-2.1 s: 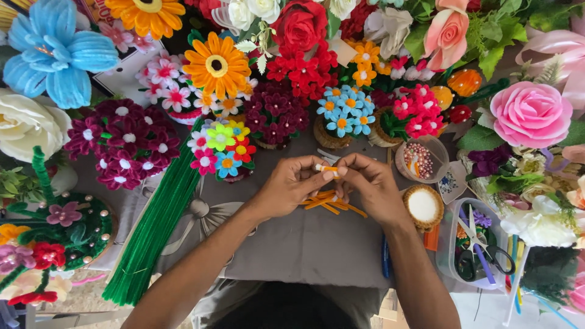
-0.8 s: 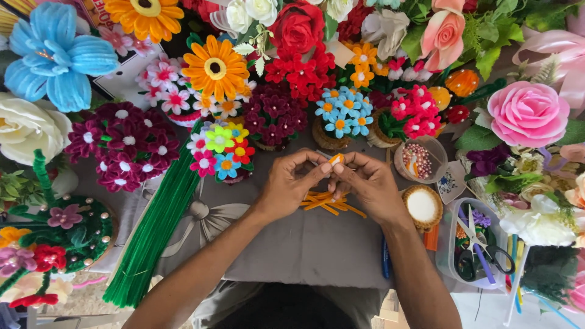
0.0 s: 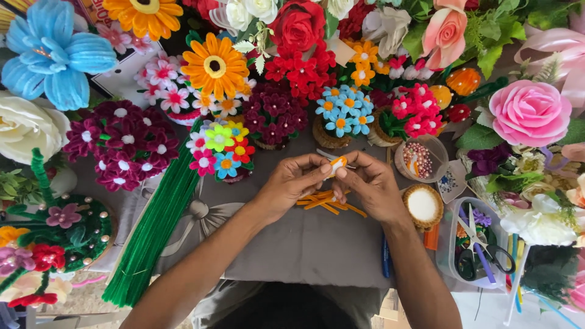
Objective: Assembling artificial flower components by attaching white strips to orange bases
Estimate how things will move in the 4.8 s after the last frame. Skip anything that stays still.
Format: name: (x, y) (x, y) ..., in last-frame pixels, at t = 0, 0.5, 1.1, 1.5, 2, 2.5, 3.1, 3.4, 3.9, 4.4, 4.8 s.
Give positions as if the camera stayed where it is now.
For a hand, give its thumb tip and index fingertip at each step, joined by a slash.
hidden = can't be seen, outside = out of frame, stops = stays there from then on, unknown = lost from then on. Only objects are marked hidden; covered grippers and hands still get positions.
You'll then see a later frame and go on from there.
left hand: (330, 169)/(332, 169) (336, 171)/(336, 169) (331, 171)/(337, 173) (334, 176)/(337, 173) (328, 177)/(330, 180) (329, 174)/(332, 178) (331, 171)/(335, 174) (338, 172)/(338, 168) (333, 173)/(336, 172) (328, 174)/(330, 176) (329, 173)/(331, 173)
right hand: (339, 171)/(335, 169) (339, 168)/(336, 170) (340, 169)/(339, 170) (340, 171)/(337, 174) (333, 178)/(331, 182) (336, 174)/(333, 177) (341, 168)/(337, 169) (346, 162)/(343, 165) stops

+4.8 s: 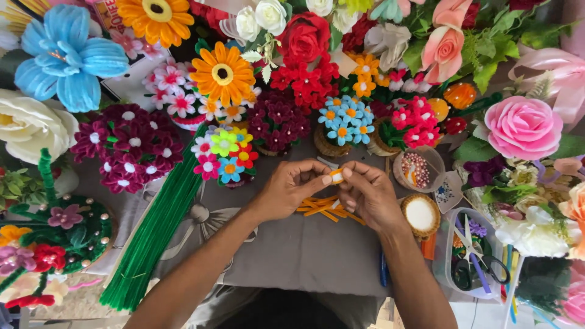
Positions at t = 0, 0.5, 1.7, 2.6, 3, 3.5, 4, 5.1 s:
left hand: (330, 180)/(332, 180) (330, 176)/(334, 176) (328, 177)/(334, 173) (325, 167)/(333, 165) (331, 177)/(334, 169) (329, 174)/(335, 171) (327, 169)/(331, 171) (326, 166)/(327, 172)
right hand: (344, 170)/(340, 173) (345, 170)/(340, 173) (353, 162)/(346, 168) (362, 162)/(348, 167) (345, 170)/(342, 171) (341, 174)/(339, 173) (340, 175)/(338, 173) (346, 168)/(341, 173)

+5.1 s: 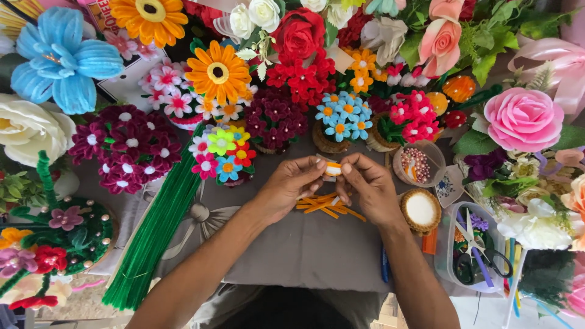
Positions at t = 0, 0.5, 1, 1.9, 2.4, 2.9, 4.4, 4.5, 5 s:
left hand: (324, 164)/(325, 170) (330, 172)/(332, 172) (332, 171)/(334, 170) (323, 167)/(329, 170) (322, 169)/(328, 172) (325, 170)/(333, 168) (328, 176)/(329, 174) stops
right hand: (344, 165)/(339, 171) (345, 163)/(340, 169) (344, 165)/(339, 172) (333, 174)/(330, 166) (337, 175)/(335, 171) (350, 163)/(343, 166) (338, 174)/(335, 178) (340, 175)/(335, 178) (347, 165)/(340, 169)

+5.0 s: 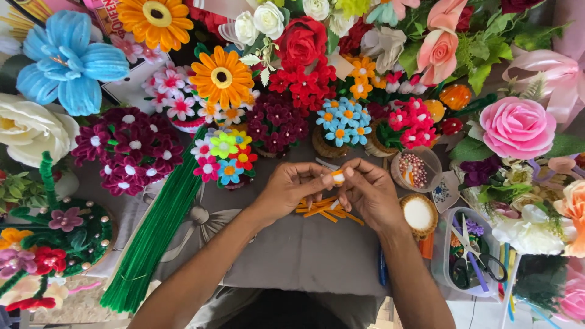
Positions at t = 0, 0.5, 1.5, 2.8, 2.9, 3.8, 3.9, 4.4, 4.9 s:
orange and white pipe-cleaner petal: (337, 176) (339, 178) (344, 183) (418, 176) stops
left hand: (330, 179)/(333, 177) (331, 178)/(335, 181) (329, 181)/(335, 177) (320, 177)/(321, 173) (319, 181)/(322, 176) (324, 163)/(329, 162) (324, 162)/(328, 160) (329, 175)/(332, 171) (330, 184)/(335, 177)
right hand: (347, 169)/(340, 173) (348, 168)/(343, 175) (359, 174)/(354, 183) (351, 196)/(352, 186) (349, 194)/(353, 178) (336, 197)/(329, 191) (337, 194)/(332, 186) (334, 173)/(338, 151) (334, 175)/(342, 160)

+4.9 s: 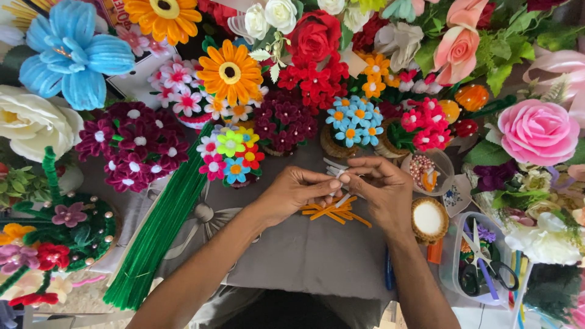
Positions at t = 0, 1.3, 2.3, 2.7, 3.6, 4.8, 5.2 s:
short white pipe-cleaner strip: (336, 186) (342, 191) (345, 177) (347, 178) (309, 225) stops
short white pipe-cleaner strip: (343, 200) (343, 200) (343, 200) (343, 200) (341, 197) (370, 172) (367, 170)
left hand: (338, 186)/(342, 179) (337, 200)/(343, 195) (336, 185)/(345, 178) (335, 182)/(340, 175) (332, 172)/(336, 171) (341, 185)/(341, 178) (341, 182)/(340, 174)
right hand: (342, 176)/(350, 162) (345, 193)/(342, 184) (355, 176)/(353, 172) (358, 178)/(356, 174) (346, 198)/(337, 195) (392, 164)/(388, 164) (394, 161)/(391, 162)

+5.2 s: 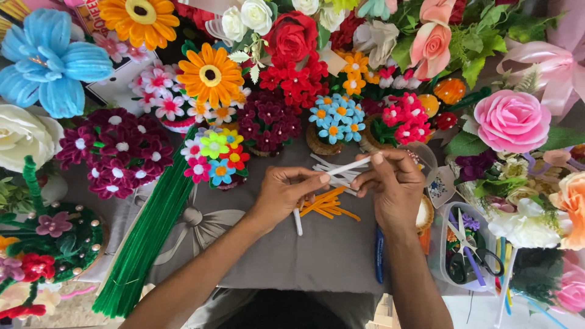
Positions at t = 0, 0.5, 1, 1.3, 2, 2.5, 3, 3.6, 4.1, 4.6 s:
short white pipe-cleaner strip: (351, 165) (350, 164) (322, 179) (325, 186) (326, 189) (326, 193) (329, 178) (326, 173) (328, 181) (329, 178)
left hand: (326, 178)/(325, 170) (328, 179)/(328, 169) (318, 165)/(317, 158) (329, 177)/(327, 172) (329, 184)/(331, 183) (329, 187)/(330, 190) (327, 180)/(331, 177) (320, 173)/(322, 180) (324, 181)/(324, 186) (325, 181)/(325, 188)
right hand: (376, 156)/(374, 156) (377, 155)/(376, 155) (338, 173)/(339, 172) (336, 179)/(334, 173) (334, 182)/(332, 177) (334, 184)/(332, 180) (335, 176)/(333, 174) (334, 180)/(334, 163) (333, 185)/(331, 175) (335, 178)/(333, 175)

